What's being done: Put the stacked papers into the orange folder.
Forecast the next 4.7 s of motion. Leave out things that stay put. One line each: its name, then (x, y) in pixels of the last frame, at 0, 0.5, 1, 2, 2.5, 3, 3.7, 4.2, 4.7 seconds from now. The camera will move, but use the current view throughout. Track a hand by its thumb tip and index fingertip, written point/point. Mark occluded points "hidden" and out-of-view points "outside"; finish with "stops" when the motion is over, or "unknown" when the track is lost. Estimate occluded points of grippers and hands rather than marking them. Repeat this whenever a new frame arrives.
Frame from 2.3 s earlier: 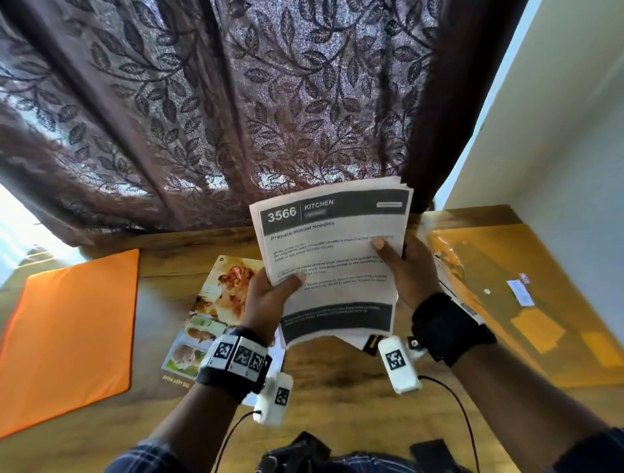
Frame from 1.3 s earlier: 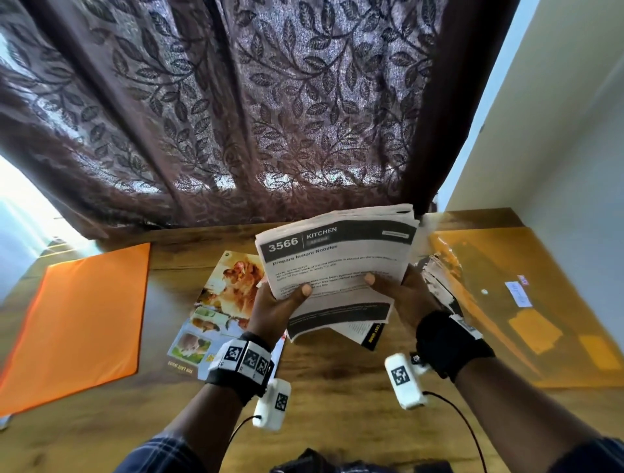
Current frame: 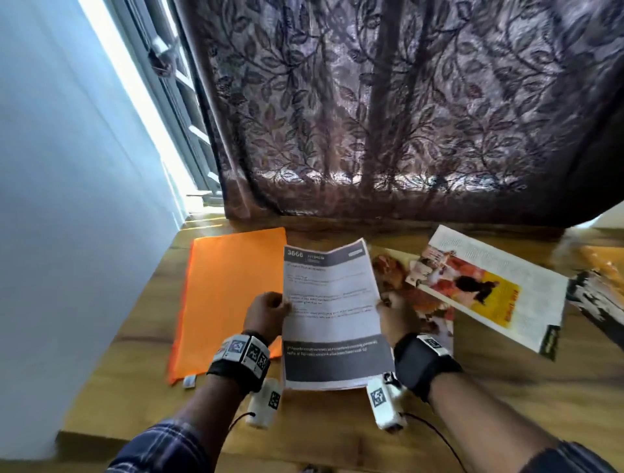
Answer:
translucent orange plastic folder: (605, 263) (605, 263) (605, 263) (605, 263) outside outside outside (600, 307) (451, 254)
left hand: (288, 302)/(289, 311) (286, 294)/(281, 287) (451, 314)/(450, 299) outside outside outside (605, 289)/(574, 243) (475, 290)/(469, 286) (387, 238)/(395, 226)
right hand: (377, 306)/(373, 303) (393, 307)/(396, 302) (512, 327)/(513, 323) outside outside outside outside (605, 322)/(597, 309) (462, 235)/(470, 195)

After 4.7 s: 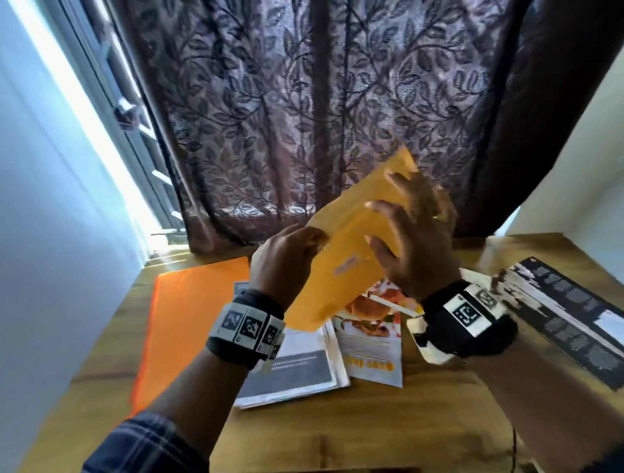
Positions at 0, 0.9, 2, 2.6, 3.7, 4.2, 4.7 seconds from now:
stack of printed papers: (293, 356) (293, 356) (293, 356) (293, 356) (280, 330) (314, 261) (336, 270)
translucent orange plastic folder: (353, 249) (304, 236) (160, 368) (142, 368) stops
left hand: (320, 247)/(325, 238) (225, 233)/(183, 189) (101, 378)/(72, 367) (257, 365)/(264, 333) (250, 334)/(227, 301) (268, 250)/(267, 245) (303, 267)/(298, 255)
right hand: (371, 238)/(372, 208) (341, 210)/(350, 205) (243, 322)/(244, 319) (320, 312)/(326, 309) (299, 309)/(303, 299) (340, 261)/(340, 250) (359, 264)/(358, 254)

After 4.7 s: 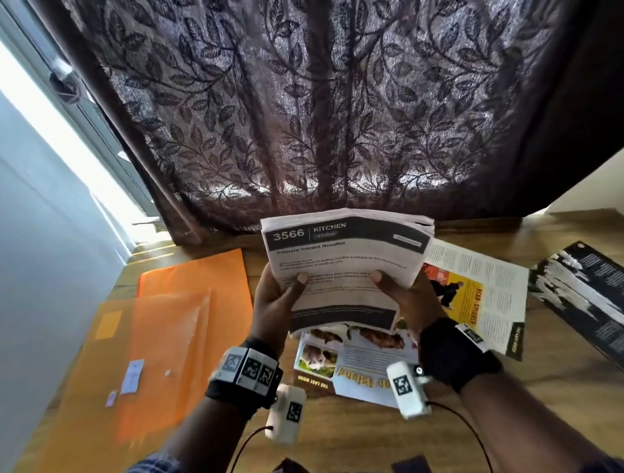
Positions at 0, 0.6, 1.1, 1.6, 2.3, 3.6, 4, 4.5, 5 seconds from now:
stack of printed papers: (344, 271) (324, 271) (258, 325) (284, 324) (252, 375) (219, 350) (211, 352) (178, 375) (216, 340)
translucent orange plastic folder: (132, 378) (132, 378) (132, 378) (136, 388) (125, 393) (144, 392) (140, 396) (146, 386) (136, 379)
left hand: (303, 278)/(296, 261) (281, 287)/(280, 275) (200, 333)/(209, 337) (170, 399)/(180, 358) (170, 405)/(160, 355) (179, 409)/(180, 347) (195, 398)/(192, 351) (194, 386)/(194, 374) (166, 393)/(174, 387)
right hand: (373, 274)/(372, 261) (359, 283)/(358, 277) (297, 331)/(291, 333) (319, 333)/(315, 336) (285, 361)/(281, 364) (245, 333)/(247, 334) (236, 343)/(236, 343) (215, 357)/(209, 368) (256, 343)/(252, 346)

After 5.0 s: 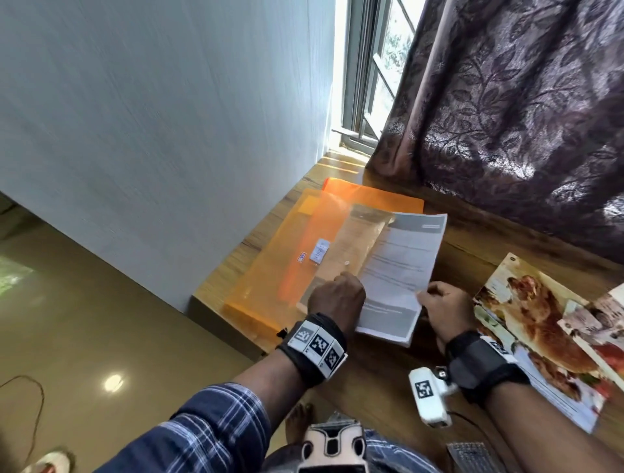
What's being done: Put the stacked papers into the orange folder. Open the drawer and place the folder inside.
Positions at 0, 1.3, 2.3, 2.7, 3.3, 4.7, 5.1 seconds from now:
stack of printed papers: (382, 270) (334, 256) (331, 260) stops
translucent orange plastic folder: (310, 261) (330, 265) (327, 271) stops
wooden desk drawer: hidden hidden hidden (344, 402) (344, 402) (323, 455) (317, 458)
left hand: (341, 288)/(344, 287) (364, 303)/(371, 275) (339, 336)/(342, 319) (301, 378)/(306, 352) (242, 341)/(269, 363) (157, 409)/(188, 428) outside
right hand: (417, 295)/(415, 296) (371, 285)/(368, 283) (380, 338)/(391, 312) (343, 403)/(361, 374) (375, 457)/(344, 439) outside outside

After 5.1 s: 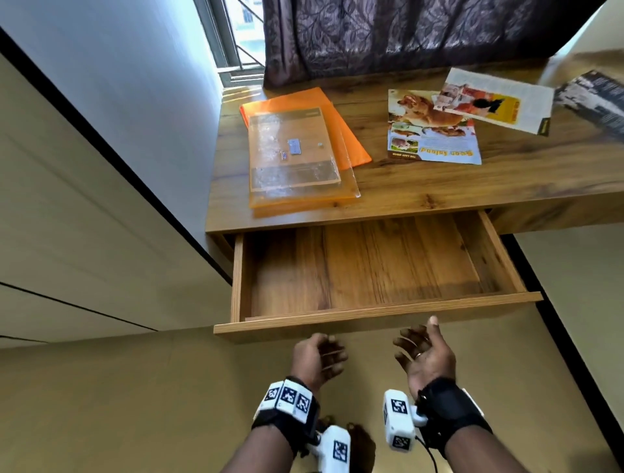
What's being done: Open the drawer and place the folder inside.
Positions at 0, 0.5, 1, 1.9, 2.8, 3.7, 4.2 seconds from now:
stack of printed papers: (292, 148) (292, 148) (292, 148) (280, 161) (318, 186) (366, 291) (366, 255)
translucent orange plastic folder: (297, 156) (297, 156) (297, 156) (277, 164) (315, 191) (360, 297) (364, 261)
left hand: (326, 340)/(336, 344) (312, 259)/(319, 264) (304, 202)/(292, 202) (273, 199)/(263, 200) (266, 224)/(264, 223) (294, 330)/(286, 310) (301, 296)/(299, 270)
right hand: (432, 318)/(413, 329) (386, 242)/(377, 246) (363, 169)/(367, 167) (300, 188)/(302, 194) (383, 175)/(390, 180) (452, 316)/(455, 314) (443, 274)/(427, 257)

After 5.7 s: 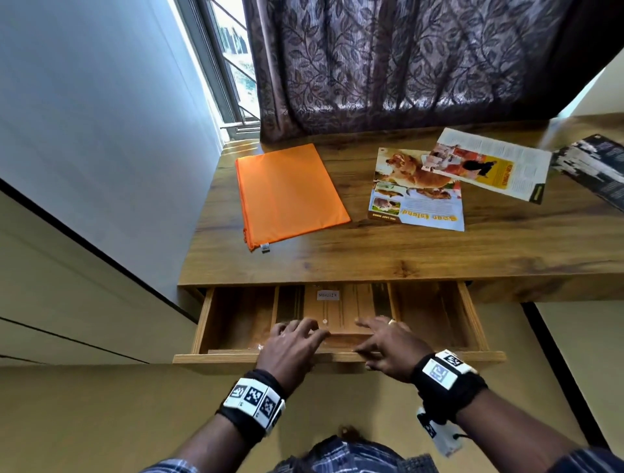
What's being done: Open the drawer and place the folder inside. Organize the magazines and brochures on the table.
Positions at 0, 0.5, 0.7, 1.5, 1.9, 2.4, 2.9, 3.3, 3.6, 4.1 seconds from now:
wooden desk drawer: (336, 324) (333, 301) hidden hidden hidden hidden hidden hidden hidden hidden
magazine page with bear photos: (417, 188) (417, 188) (417, 188) (417, 188) (417, 188) (415, 187) (420, 193) (418, 198) (432, 214) (423, 216)
left hand: (314, 359)/(331, 323) (310, 292)/(330, 252) (309, 282)/(334, 251) (383, 245)/(388, 229) (425, 225)/(426, 204) (430, 216)/(422, 198) (415, 211)/(397, 185) (401, 213)/(383, 179) (385, 191)/(369, 178) (401, 202)/(375, 193)
right hand: (364, 363)/(349, 344) (363, 302)/(351, 253) (370, 295)/(350, 249) (397, 235)/(399, 240) (457, 213)/(453, 217) (460, 217)/(448, 215) (440, 223)/(431, 216) (436, 207)/(425, 197) (436, 220)/(422, 213) (460, 208)/(443, 194)

